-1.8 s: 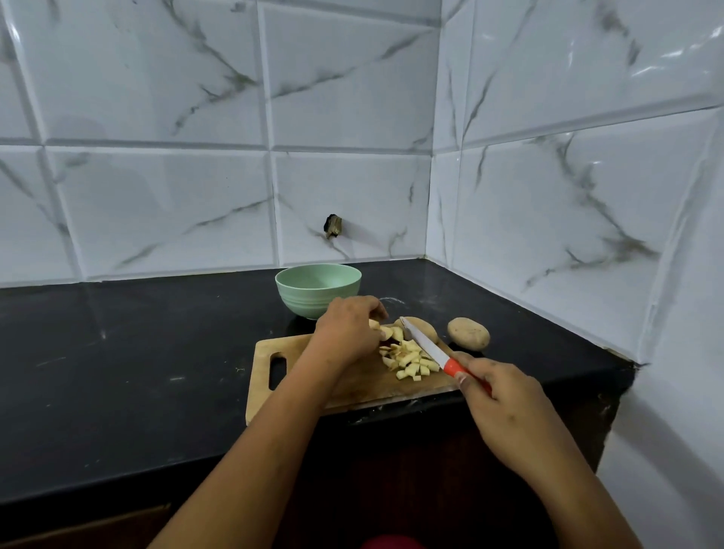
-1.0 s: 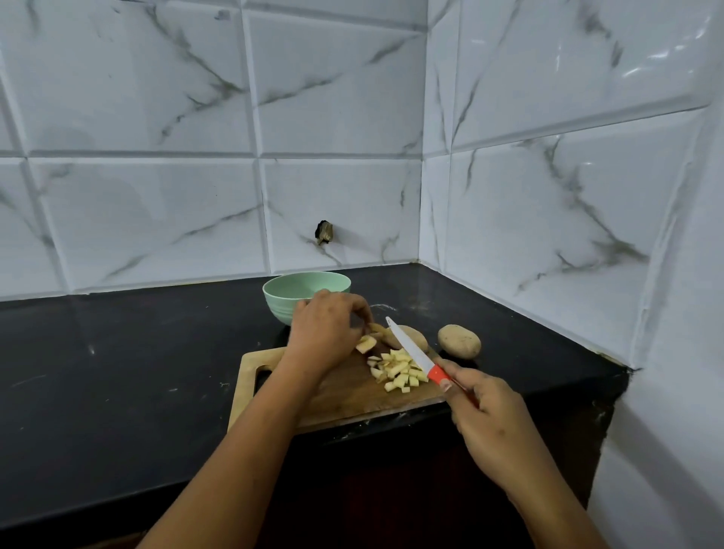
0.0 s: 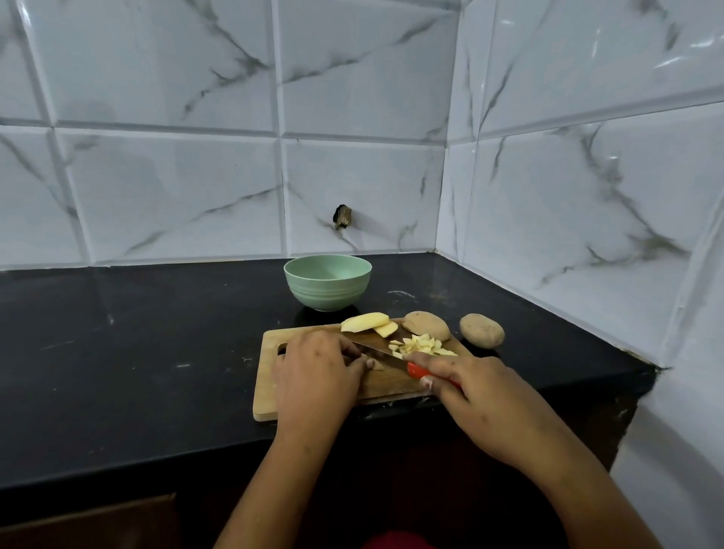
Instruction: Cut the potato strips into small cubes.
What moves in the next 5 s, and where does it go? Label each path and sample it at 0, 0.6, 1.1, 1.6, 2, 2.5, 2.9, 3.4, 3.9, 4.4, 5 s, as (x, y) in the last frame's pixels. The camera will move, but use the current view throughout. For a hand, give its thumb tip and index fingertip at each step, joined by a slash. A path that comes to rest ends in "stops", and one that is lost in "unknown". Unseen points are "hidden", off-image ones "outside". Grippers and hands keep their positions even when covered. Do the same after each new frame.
red-handled knife: (402, 363) (384, 366) (416, 394) (423, 372) (416, 378) (414, 378) (405, 371) (404, 377) (406, 373) (445, 358) (372, 374)
thin potato slice: (371, 362) (365, 364) (364, 362) (374, 356) (370, 354) (373, 362) (372, 361) (369, 361) hidden hidden (343, 355)
left hand: (373, 347)/(362, 344) (367, 351)/(360, 353) (363, 351)/(360, 336) (373, 351)/(357, 351) (358, 341)/(371, 337) (369, 359)/(367, 363) (370, 358)/(366, 361) (370, 351)/(362, 357) (322, 334)/(355, 319) (340, 347)/(348, 338) (344, 356)/(343, 331)
right hand: (418, 367)/(393, 339) (408, 385)/(379, 332) (438, 397)/(416, 371) (444, 375)/(427, 344) (434, 374)/(417, 342) (432, 378)/(418, 347) (429, 387)/(412, 333) (426, 385)/(407, 335) (425, 362)/(408, 325) (469, 359)/(445, 341) (392, 371)/(377, 326)

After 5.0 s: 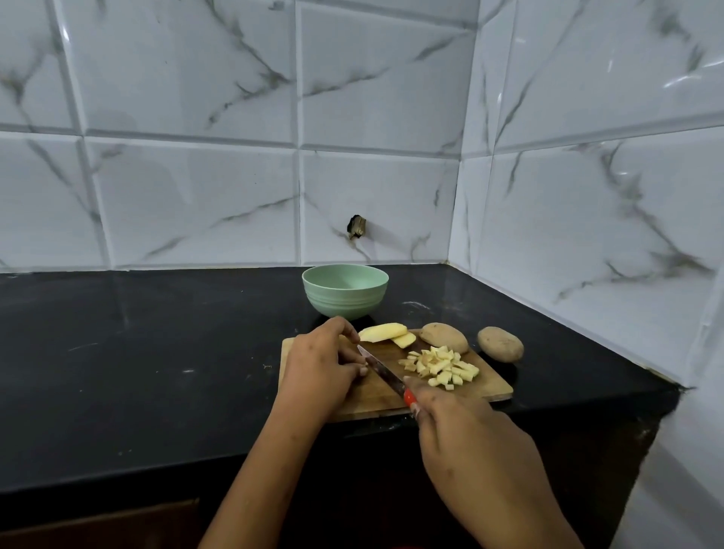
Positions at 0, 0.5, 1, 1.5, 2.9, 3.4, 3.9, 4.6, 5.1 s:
red-handled knife: (397, 385) (404, 378) (378, 383) (443, 374) (472, 375) (470, 376) (430, 394) (397, 377) (411, 365)
thin potato slice: (404, 340) (404, 340) (404, 340) (404, 340) (414, 343) (427, 327) (381, 354) (369, 370) (369, 367)
peeled potato wedge: (382, 333) (382, 333) (382, 333) (382, 333) (413, 329) (431, 321) (431, 321) (431, 321) (393, 337)
left hand: (365, 365)/(364, 341) (364, 364)/(355, 343) (353, 363)/(343, 341) (368, 354)/(365, 336) (403, 347)/(414, 334) (413, 327)/(427, 321) (360, 355)/(379, 351) (377, 365)/(366, 342) (370, 362)/(360, 347)
right hand: (417, 382)/(402, 337) (423, 385)/(408, 332) (392, 403)/(376, 356) (463, 367)/(444, 333) (492, 379)/(473, 348) (486, 380)/(475, 345) (446, 387)/(428, 352) (407, 372)/(395, 340) (426, 355)/(408, 334)

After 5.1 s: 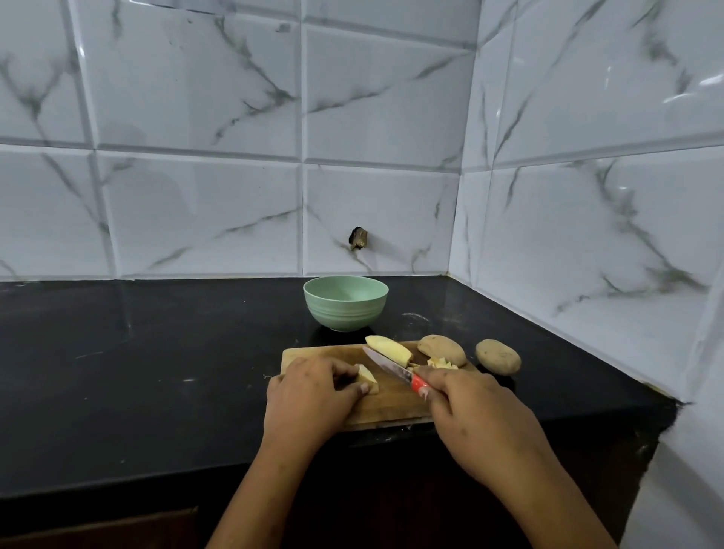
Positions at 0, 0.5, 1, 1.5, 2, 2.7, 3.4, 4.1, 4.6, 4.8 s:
red-handled knife: (407, 377) (383, 387) (381, 399) (397, 389) (376, 393) (374, 405) (411, 386) (420, 395) (415, 398) (410, 401)
thin potato slice: (366, 378) (364, 381) (363, 382) (367, 381) (356, 383) (366, 380) (367, 377) (384, 382) (389, 389) (389, 387)
left hand: (368, 374)/(359, 358) (368, 376)/(358, 361) (367, 374)/(358, 361) (363, 378)/(358, 362) (358, 377)/(362, 374) (351, 371)/(353, 357) (357, 364)/(360, 348) (380, 367)/(375, 361) (382, 381)/(376, 387) (384, 380)/(377, 389)
right hand: (422, 367)/(405, 346) (394, 393)/(381, 367) (401, 443)/(378, 372) (416, 382)/(396, 351) (387, 399)/(378, 359) (397, 450)/(379, 375) (424, 388)/(413, 355) (436, 394)/(427, 359) (431, 402)/(421, 358) (424, 418)/(412, 363)

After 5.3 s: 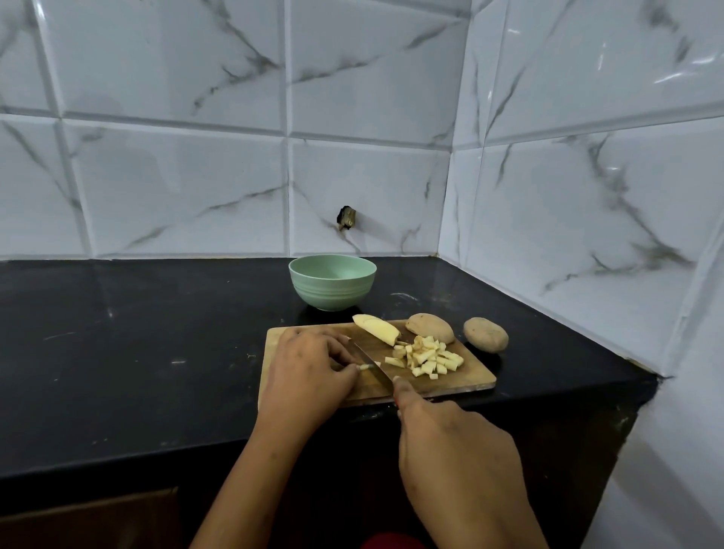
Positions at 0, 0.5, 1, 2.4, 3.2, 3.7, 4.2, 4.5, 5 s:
red-handled knife: (386, 381) (379, 387) (380, 389) (425, 375) (392, 381) (385, 383) (386, 375) (372, 380) (376, 379)
thin potato slice: (364, 367) (351, 365) hidden (342, 349) (350, 368) (349, 367) (357, 363) (357, 362) (347, 360)
left hand: (359, 360)/(359, 364) (357, 354)/(356, 358) (343, 351)/(345, 362) (339, 335)/(343, 327) (348, 367)/(358, 348) (352, 358)/(351, 357) (356, 355)/(357, 348) (354, 353)/(358, 349) (345, 346)/(349, 345)
right hand: (404, 406)/(391, 344) (399, 415)/(385, 352) (414, 431)/(388, 352) (441, 369)/(424, 339) (411, 372)/(396, 335) (402, 407)/(386, 341) (403, 399)/(388, 336) (388, 404)/(373, 342) (396, 392)/(381, 330)

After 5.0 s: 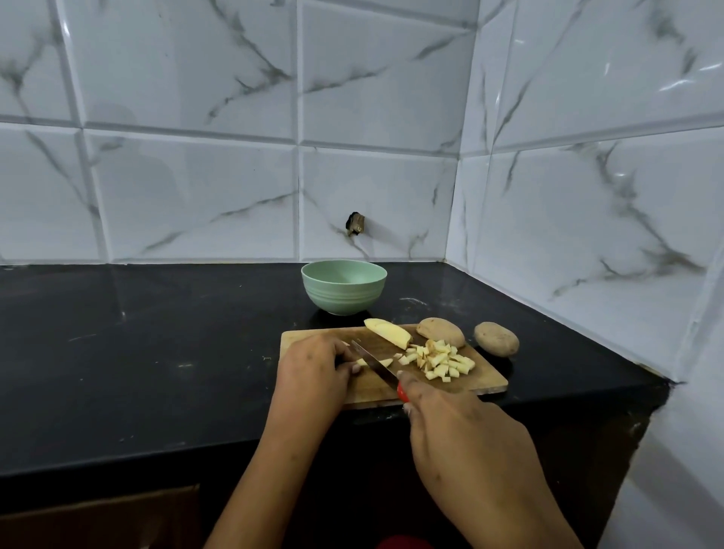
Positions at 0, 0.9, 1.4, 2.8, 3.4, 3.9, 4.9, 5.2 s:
red-handled knife: (391, 380) (399, 383) (369, 382) (432, 385) (402, 378) (369, 378) (353, 371) (357, 368)
thin potato slice: (361, 362) (351, 364) hidden (340, 355) (350, 359) (353, 358) hidden hidden
left hand: (359, 349)/(363, 348) (349, 352)/(346, 354) (345, 349)/(350, 354) (331, 338)/(337, 336) (346, 346)/(357, 344) (350, 347)/(353, 343) (338, 350)/(347, 354) (341, 346)/(348, 344)
right hand: (411, 394)/(396, 333) (414, 384)/(399, 332) (384, 400)/(368, 350) (451, 385)/(431, 370) (414, 374)/(400, 338) (402, 418)/(375, 343) (379, 402)/(359, 334) (379, 382)/(363, 324)

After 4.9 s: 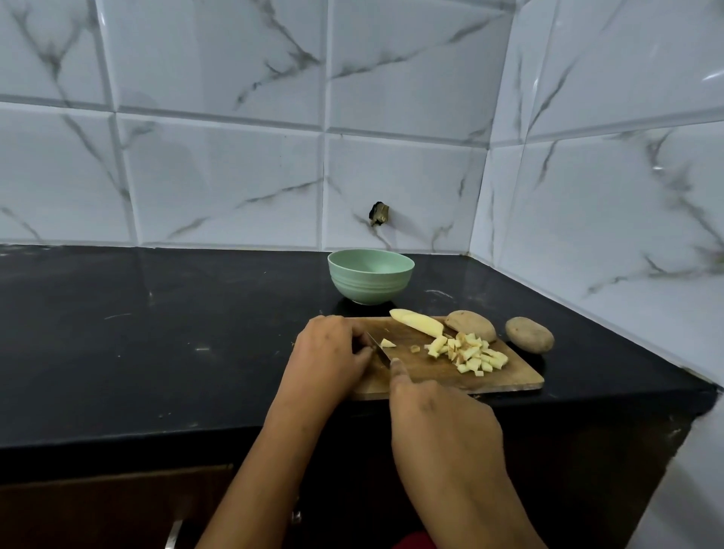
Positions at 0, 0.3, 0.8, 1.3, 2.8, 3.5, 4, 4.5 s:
red-handled knife: (386, 360) (389, 357) (384, 366) (416, 364) (495, 348) (449, 360) (436, 353) (419, 341)
thick potato slice: hidden hidden hidden hidden (426, 327) (386, 339) (395, 346) (396, 346)
left hand: (368, 339)/(376, 343) (372, 334)/(378, 333) (364, 333)/(370, 338) (359, 337)/(365, 343) (422, 331)/(435, 315) (384, 309)/(378, 323) (399, 354)/(395, 333) (404, 351)/(394, 326)
right hand: (411, 393)/(392, 323) (411, 372)/(396, 313) (399, 384)/(390, 336) (436, 373)/(418, 329) (516, 359)/(498, 332) (465, 358)/(448, 323) (454, 346)/(438, 309) (437, 334)/(424, 329)

